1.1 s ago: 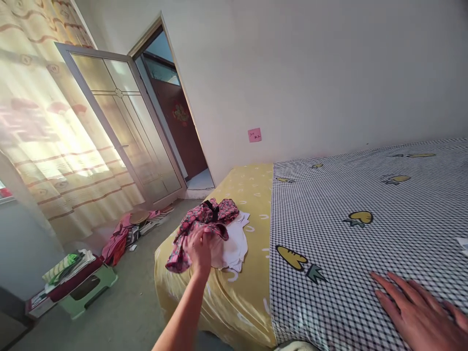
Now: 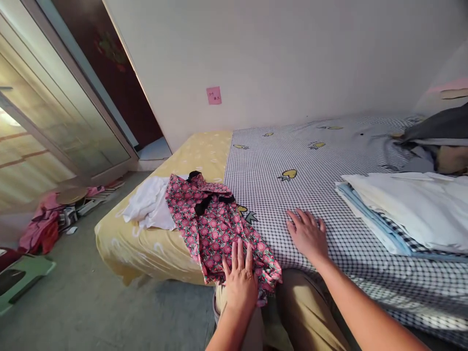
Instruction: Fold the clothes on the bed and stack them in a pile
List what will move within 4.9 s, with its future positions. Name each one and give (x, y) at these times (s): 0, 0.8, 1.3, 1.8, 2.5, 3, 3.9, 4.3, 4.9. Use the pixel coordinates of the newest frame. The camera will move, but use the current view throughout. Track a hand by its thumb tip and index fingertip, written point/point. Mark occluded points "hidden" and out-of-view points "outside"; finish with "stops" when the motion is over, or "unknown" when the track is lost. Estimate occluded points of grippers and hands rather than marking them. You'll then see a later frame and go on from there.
left hand: (246, 272)/(249, 244) (248, 271)/(252, 244) (250, 266)/(254, 242) (253, 267)/(255, 245) (252, 268)/(258, 244) (256, 270)/(253, 243) (247, 275)/(248, 246) (203, 256)/(188, 242) (208, 252)/(209, 232)
right hand: (290, 221)/(289, 212) (291, 222)/(289, 213) (286, 222)/(281, 217) (254, 243)/(255, 244) (259, 236)/(256, 243) (259, 235)/(255, 240) (259, 251)/(253, 232) (257, 254)/(255, 234) (256, 255)/(253, 237)

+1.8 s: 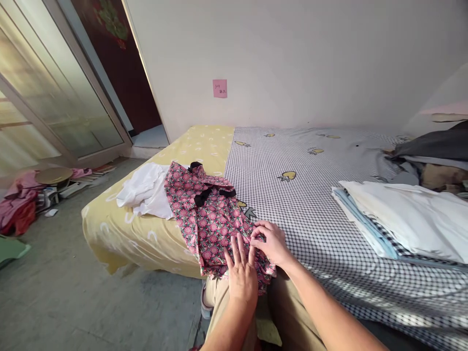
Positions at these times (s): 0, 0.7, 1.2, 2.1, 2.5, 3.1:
left hand: (248, 261)/(252, 240) (247, 262)/(256, 239) (251, 264)/(250, 237) (242, 268)/(245, 241) (199, 247)/(185, 232) (203, 243)/(206, 224)
right hand: (252, 238)/(252, 238) (257, 231)/(253, 238) (257, 231)/(252, 235) (255, 246)/(251, 227) (253, 249)/(254, 229) (252, 250)/(252, 231)

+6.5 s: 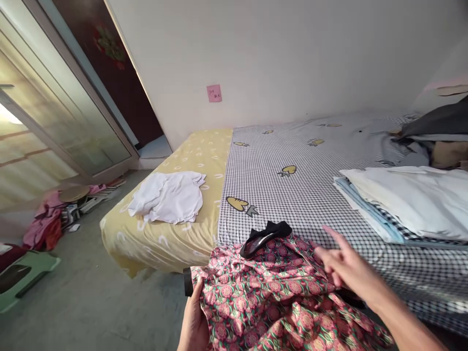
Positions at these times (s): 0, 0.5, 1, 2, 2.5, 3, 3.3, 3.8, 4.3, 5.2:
pink floral shirt with black trim: (274, 297) (261, 238) (275, 210) (276, 216) (278, 218) (280, 219) (283, 208) (282, 201) (278, 204) (280, 205)
left hand: (207, 275)/(212, 270) (189, 208)/(185, 204) (202, 222)/(202, 224) (207, 254)/(195, 258) unknown
right hand: (312, 247)/(316, 231) (318, 166)/(316, 165) (320, 221)/(316, 212) (333, 257)/(320, 251) unknown

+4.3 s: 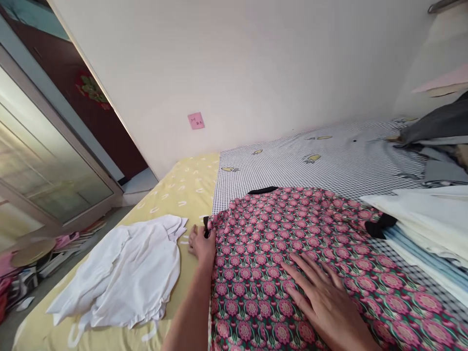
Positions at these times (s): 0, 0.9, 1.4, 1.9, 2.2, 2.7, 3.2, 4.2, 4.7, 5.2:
pink floral shirt with black trim: (292, 258) (297, 265) (301, 268) (302, 266) (292, 257) (285, 268) (306, 320) (320, 331) (325, 337) (326, 349)
left hand: (212, 228)/(207, 228) (221, 247)/(221, 233) (229, 266)/(227, 248) (228, 269)/(226, 249) (227, 269)/(225, 250) (230, 266)/(225, 247) (238, 338)/(236, 302) outside outside outside
right hand: (290, 286)/(280, 263) (289, 283)/(279, 259) (301, 305)/(290, 275) (280, 284)/(269, 280) (251, 247)/(245, 234) (315, 231)/(313, 218) (361, 305)/(342, 274) outside outside outside

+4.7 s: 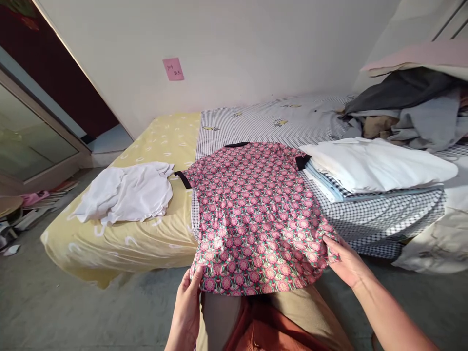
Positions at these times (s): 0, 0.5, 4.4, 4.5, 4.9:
pink floral shirt with black trim: (256, 210) (255, 212) (269, 211) (273, 215) (269, 214)
right hand: (320, 235)/(317, 226) (318, 235)/(311, 228) (244, 228)/(242, 226) unknown

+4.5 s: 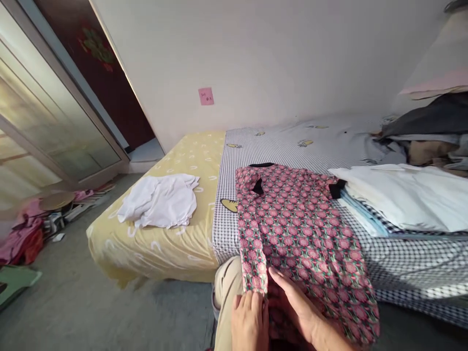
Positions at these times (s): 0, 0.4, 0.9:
left hand: (262, 300)/(265, 305) (268, 312)/(275, 310) (237, 277)/(256, 270)

